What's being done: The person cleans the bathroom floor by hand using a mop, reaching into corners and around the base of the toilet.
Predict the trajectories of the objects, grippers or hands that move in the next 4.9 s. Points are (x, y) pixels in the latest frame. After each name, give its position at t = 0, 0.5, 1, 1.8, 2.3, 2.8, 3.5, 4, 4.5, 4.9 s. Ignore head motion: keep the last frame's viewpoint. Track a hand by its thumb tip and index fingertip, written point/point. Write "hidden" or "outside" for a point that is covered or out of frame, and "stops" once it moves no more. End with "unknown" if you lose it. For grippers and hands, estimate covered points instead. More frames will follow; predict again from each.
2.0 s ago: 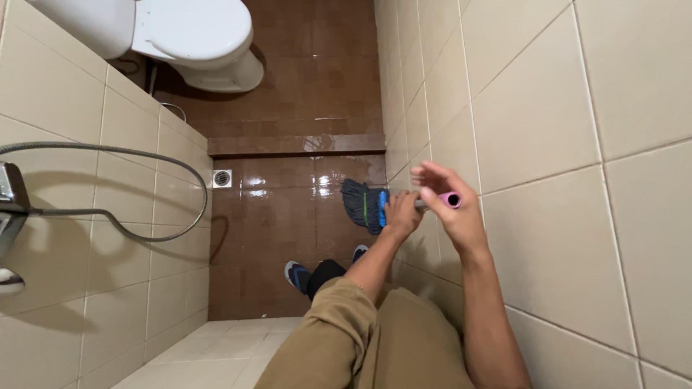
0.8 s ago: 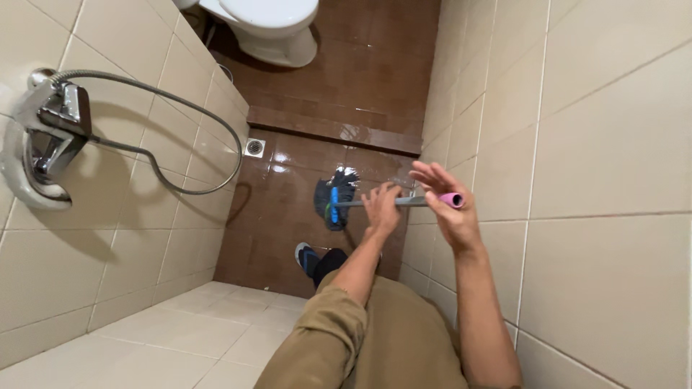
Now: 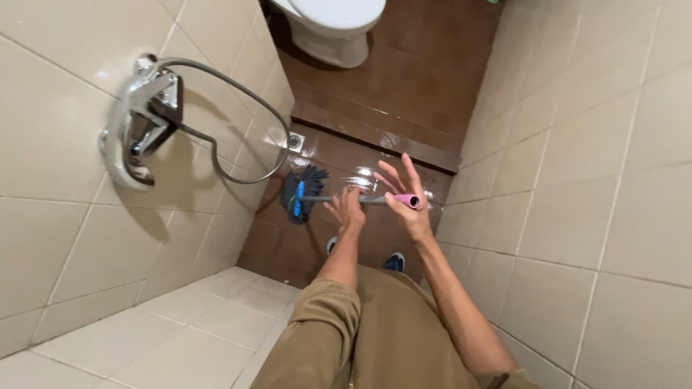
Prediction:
string mop with blue clamp and pink-tipped gray handle: (302, 199) (268, 189) (264, 192) (300, 205) (349, 204) (440, 216) (489, 223) (467, 218) (403, 205) (342, 188)
left hand: (356, 205)/(363, 192) (326, 192)/(320, 166) (327, 192)/(323, 171) (362, 202)/(356, 176) (404, 193)/(407, 177) (476, 208)/(482, 193) (509, 237)/(519, 206) (495, 233)/(512, 211) (446, 212)/(466, 200) (396, 203)/(409, 185)
right hand: (386, 198)/(405, 155) (329, 176)/(336, 139) (326, 178)/(328, 142) (388, 191)/(399, 142) (468, 194)/(481, 143) (543, 195)/(562, 157) (570, 229)/(584, 198) (558, 223)/(572, 192) (517, 206)/(532, 170) (440, 190)/(451, 155)

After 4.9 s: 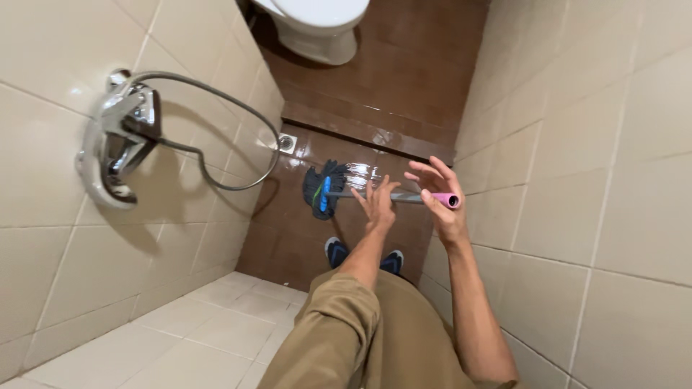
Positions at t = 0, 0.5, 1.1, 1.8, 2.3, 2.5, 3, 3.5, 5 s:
string mop with blue clamp and pink-tipped gray handle: (328, 193) (264, 179) (256, 183) (296, 194) (346, 183) (380, 178) (485, 184) (488, 183) (313, 162)
left hand: (385, 203)/(398, 183) (330, 196)/(335, 174) (318, 191)/(319, 173) (367, 194)/(362, 173) (411, 177)/(405, 170) (437, 176)/(432, 167) (513, 202)/(511, 187) (506, 210)/(509, 201) (361, 181)/(366, 170)
right hand: (422, 194)/(432, 157) (343, 188)/(344, 159) (313, 188)/(313, 157) (391, 182)/(389, 150) (459, 191)/(451, 162) (491, 188)/(485, 164) (555, 200)/(553, 179) (558, 206)/(570, 181) (395, 173)/(390, 150)

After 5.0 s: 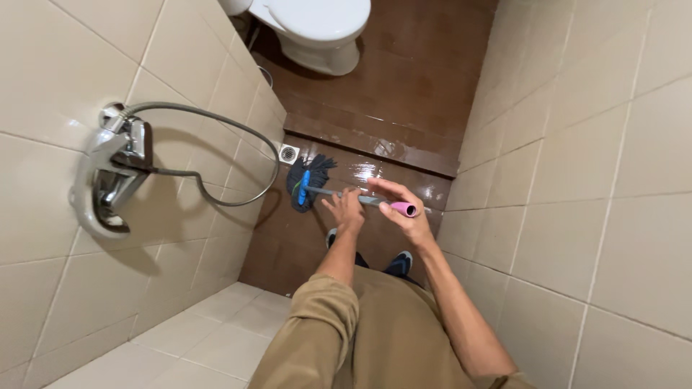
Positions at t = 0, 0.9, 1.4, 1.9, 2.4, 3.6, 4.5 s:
string mop with blue clamp and pink-tipped gray handle: (306, 188) (271, 177) (275, 183) (292, 193) (305, 189) (463, 186) outside
left hand: (357, 204)/(362, 193) (332, 176)/(332, 170) (329, 185)/(329, 175) (351, 176)/(348, 171) (367, 165)/(363, 159) (480, 107)/(481, 83) outside
right hand: (382, 207)/(377, 183) (315, 165)/(319, 134) (314, 184)/(320, 160) (336, 177)/(345, 159) (374, 152)/(383, 145) (491, 78)/(506, 58) outside

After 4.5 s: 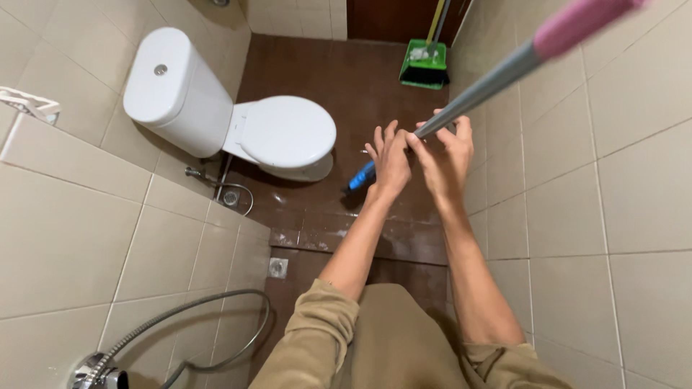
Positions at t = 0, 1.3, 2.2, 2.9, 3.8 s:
string mop with blue clamp and pink-tipped gray handle: (364, 174) (394, 213) (406, 230) (393, 197) (360, 124)
left hand: (403, 153)/(409, 141) (441, 206)/(436, 193) (450, 250)/(449, 235) (439, 249)/(441, 229) (401, 177)/(397, 169)
right hand: (411, 137)/(422, 127) (438, 210)/(446, 196) (457, 264)/(457, 244) (450, 255)/(453, 238) (394, 176)/(398, 169)

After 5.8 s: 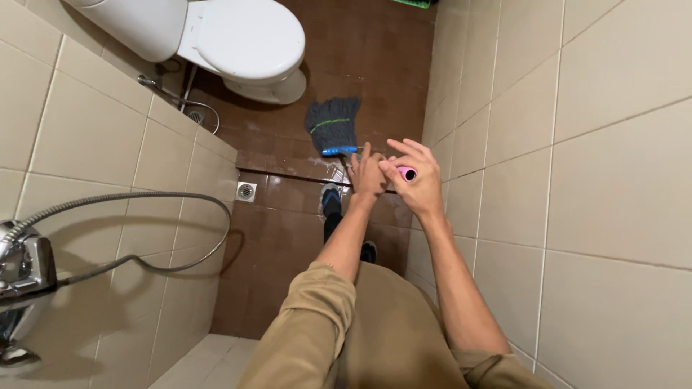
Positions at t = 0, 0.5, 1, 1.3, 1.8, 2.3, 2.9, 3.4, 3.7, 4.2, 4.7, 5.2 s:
string mop with blue clamp and pink-tipped gray handle: (341, 149) (339, 109) (328, 55) (326, 19) outside (340, 23) (388, 116) (394, 166) (404, 150) (402, 138) (403, 118) (398, 58)
left hand: (394, 161)/(386, 162) (379, 144)/(381, 129) (365, 127)/(360, 112) (354, 99)/(349, 86) (354, 71)/(346, 64) (380, 73)/(369, 74) (431, 144)/(418, 144) (443, 176)/(436, 166) (435, 167)/(433, 158) (434, 185)/(434, 174) (430, 166)/(430, 150) (426, 115)/(420, 108)
right hand: (382, 166)/(387, 162) (376, 154)/(375, 142) (357, 126)/(356, 111) (341, 88)/(342, 74) (338, 63)/(338, 52) (365, 73)/(362, 63) (426, 160)/(420, 143) (453, 176)/(453, 163) (446, 178)/(451, 166) (445, 190)/(448, 180) (437, 158)/(443, 150) (427, 101)/(432, 95)

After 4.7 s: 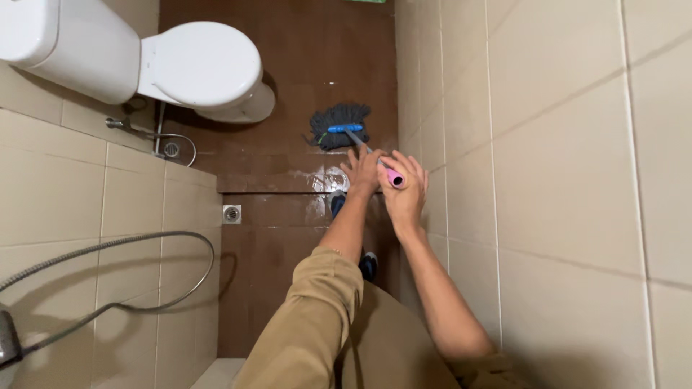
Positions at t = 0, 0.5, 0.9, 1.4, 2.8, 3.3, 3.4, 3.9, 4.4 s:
string mop with blue clamp and pink-tipped gray handle: (346, 130) (334, 68) (319, 29) (316, 19) (364, 156) (374, 191) (373, 190) (379, 164) (377, 150)
left hand: (387, 170)/(385, 153) (377, 118)/(372, 112) (362, 88)/(357, 82) (361, 70)/(353, 69) (414, 169)/(413, 156) (429, 194)/(431, 180) (430, 195)/(427, 178) (423, 189)/(420, 180) (420, 189)/(424, 175)
right hand: (377, 169)/(383, 159) (361, 111)/(367, 104) (343, 73)/(348, 67) (335, 58)/(342, 50) (397, 163)/(407, 165) (411, 189)/(419, 192) (409, 193)/(415, 194) (411, 194)/(416, 190) (425, 192)/(426, 185)

